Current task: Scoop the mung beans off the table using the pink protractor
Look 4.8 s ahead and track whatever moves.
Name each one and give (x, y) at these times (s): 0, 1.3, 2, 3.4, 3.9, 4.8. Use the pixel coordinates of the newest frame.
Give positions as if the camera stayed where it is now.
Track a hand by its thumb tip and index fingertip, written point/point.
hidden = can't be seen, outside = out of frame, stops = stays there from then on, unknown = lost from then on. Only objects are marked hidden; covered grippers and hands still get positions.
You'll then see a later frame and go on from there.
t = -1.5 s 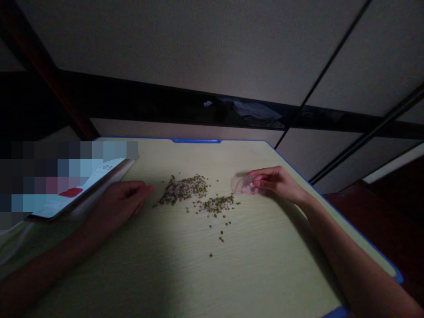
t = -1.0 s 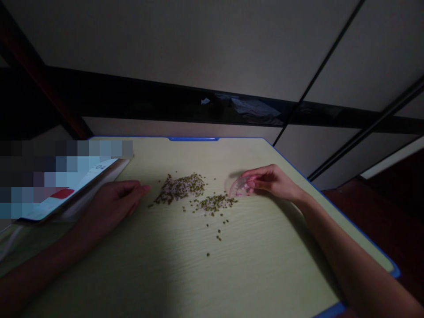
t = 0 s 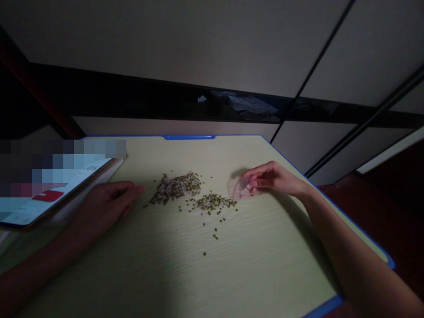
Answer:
pink protractor: (242, 186) (241, 187) (240, 188) (242, 195) (241, 196) (240, 189)

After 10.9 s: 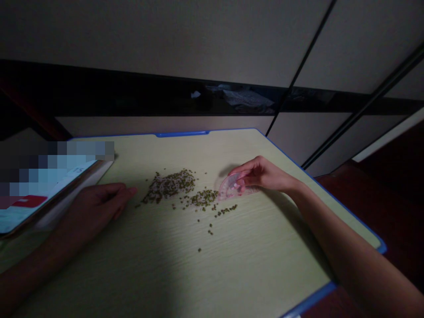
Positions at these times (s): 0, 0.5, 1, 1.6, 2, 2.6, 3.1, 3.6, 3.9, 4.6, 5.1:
pink protractor: (231, 187) (230, 188) (228, 191) (226, 193) (223, 197) (224, 192) (221, 190) (220, 196) (221, 200) (220, 199) (217, 193)
green mung beans: (208, 201) (207, 201) (207, 201) (208, 201) (209, 204) (211, 206) (211, 206) (212, 208) (216, 213) stops
right hand: (238, 184)/(228, 180) (236, 186)/(226, 181) (236, 188)/(224, 183) (234, 189)/(222, 185) (231, 193)/(217, 188) (232, 190)/(219, 185) (229, 188)/(216, 182) (229, 193)/(215, 187) (230, 195)/(215, 189) (228, 194)/(214, 189) (228, 191)/(211, 184)

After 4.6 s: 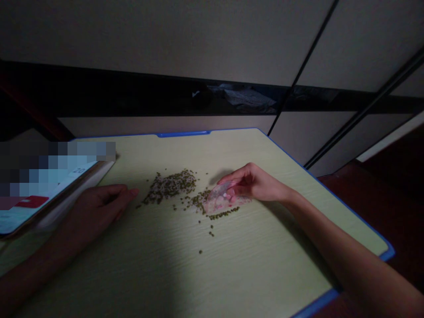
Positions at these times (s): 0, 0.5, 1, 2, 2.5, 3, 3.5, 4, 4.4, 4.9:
pink protractor: (221, 200) (218, 193) (214, 191) (213, 204) (207, 213) (223, 189) (215, 189) (218, 198) (214, 198) (214, 204)
green mung beans: (219, 216) (219, 215) (219, 215) (217, 217) (216, 224) (217, 229) stops
right hand: (229, 195)/(215, 190) (229, 192)/(212, 184) (224, 191)/(210, 183) (221, 199)/(208, 194) (218, 207)/(200, 203) (233, 186)/(219, 182) (224, 190)/(211, 183) (231, 192)/(213, 189) (225, 194)/(210, 189) (225, 200)/(209, 195)

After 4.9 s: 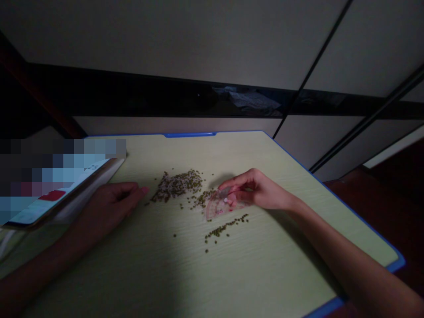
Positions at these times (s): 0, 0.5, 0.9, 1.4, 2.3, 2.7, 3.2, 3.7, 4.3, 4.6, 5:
pink protractor: (220, 204) (215, 204) (217, 196) (209, 207) (204, 196) (204, 195) (200, 200) (199, 210) (197, 199) (191, 202) (199, 193)
right hand: (231, 200)/(215, 195) (229, 202)/(210, 195) (227, 197)/(214, 189) (222, 204)/(205, 197) (218, 197)/(204, 189) (217, 196)/(204, 186) (215, 198)/(200, 191) (214, 207)/(196, 201) (211, 199)/(197, 191) (206, 202)/(191, 193) (212, 196)/(200, 188)

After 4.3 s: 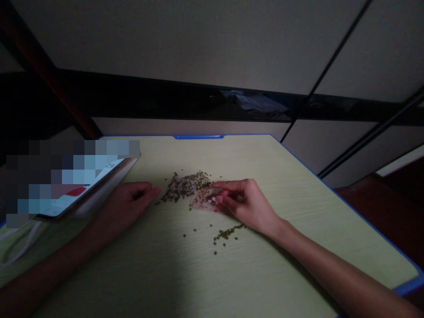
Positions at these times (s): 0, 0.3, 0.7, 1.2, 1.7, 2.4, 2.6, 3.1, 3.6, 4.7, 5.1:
pink protractor: (206, 200) (201, 203) (208, 195) (198, 205) (194, 203) (181, 228) (179, 232) (273, 209) (258, 221) (184, 251) (144, 284)
green mung beans: (228, 232) (228, 232) (228, 232) (228, 232) (228, 232) (228, 232) (228, 232) (228, 232) (227, 235) (171, 268) (131, 316)
right hand: (220, 200)/(206, 192) (215, 204)/(201, 194) (222, 198)/(209, 189) (213, 205)/(197, 196) (210, 204)/(195, 194) (197, 223)/(176, 217) (196, 224)/(177, 216) (285, 214)/(279, 202) (267, 221)/(266, 216) (193, 249)/(199, 234) (155, 283)/(155, 251)

